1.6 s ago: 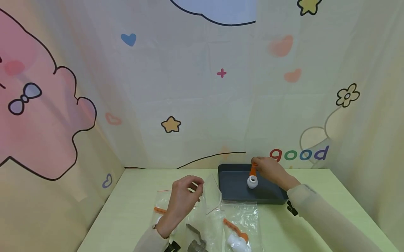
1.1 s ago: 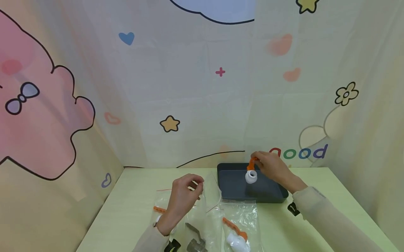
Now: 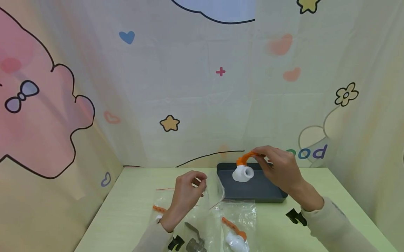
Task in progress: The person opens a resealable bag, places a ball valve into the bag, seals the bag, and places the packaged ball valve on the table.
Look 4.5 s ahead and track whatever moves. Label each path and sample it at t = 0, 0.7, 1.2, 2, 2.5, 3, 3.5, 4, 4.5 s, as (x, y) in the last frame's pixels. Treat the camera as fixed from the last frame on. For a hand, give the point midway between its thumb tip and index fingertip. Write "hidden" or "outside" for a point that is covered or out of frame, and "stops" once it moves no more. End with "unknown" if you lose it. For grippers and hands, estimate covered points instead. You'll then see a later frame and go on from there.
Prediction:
white ball valve with orange handle: (244, 169) (231, 179) (228, 187) (224, 192) (223, 196) (219, 204) (215, 204) (212, 201) (211, 202)
clear resealable plastic bag: (210, 195) (214, 194) (217, 195) (218, 196) (218, 198) (217, 198) (218, 194) (215, 191) (214, 191)
left hand: (207, 177) (213, 175) (215, 176) (217, 176) (219, 177) (218, 175) (214, 171) (210, 169) (210, 169)
right hand: (251, 154) (241, 163) (233, 172) (224, 182) (222, 182) (221, 183) (229, 181) (234, 177) (228, 180)

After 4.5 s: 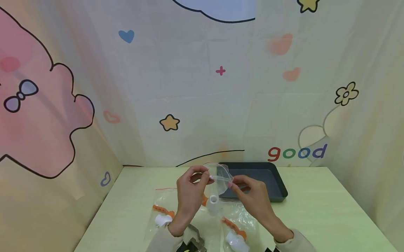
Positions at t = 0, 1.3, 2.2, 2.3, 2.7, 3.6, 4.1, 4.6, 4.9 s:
white ball valve with orange handle: (211, 202) (228, 201) (229, 208) (228, 208) (227, 211) (229, 211) (228, 213) (230, 211) (231, 214)
clear resealable plastic bag: (215, 190) (221, 189) (224, 194) (224, 195) (225, 198) stops
left hand: (210, 169) (204, 170) (227, 174) (228, 175) (229, 177) (226, 180) (225, 180) stops
right hand: (228, 180) (234, 170) (233, 176) (233, 176) (232, 179) (234, 179) stops

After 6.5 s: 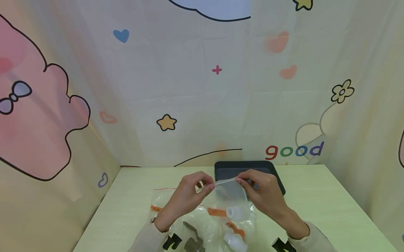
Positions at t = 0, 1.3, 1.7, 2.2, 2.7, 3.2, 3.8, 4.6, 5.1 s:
left hand: (215, 183) (209, 183) (206, 183) (204, 183) (202, 184) (203, 184) (208, 184) (213, 183) (213, 183)

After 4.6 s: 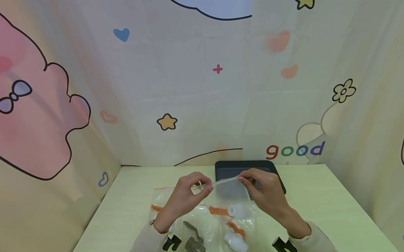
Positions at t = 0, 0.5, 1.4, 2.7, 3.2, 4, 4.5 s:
white ball valve with orange handle: (231, 211) (230, 213) (234, 211) (257, 219) (275, 227) (289, 249) hidden
clear resealable plastic bag: (226, 199) (225, 200) (229, 199) (259, 207) (278, 218) (291, 234) hidden
left hand: (214, 183) (214, 182) (206, 183) (238, 188) (256, 200) (267, 213) unknown
right hand: (237, 176) (237, 177) (242, 175) (282, 185) (302, 195) (307, 204) unknown

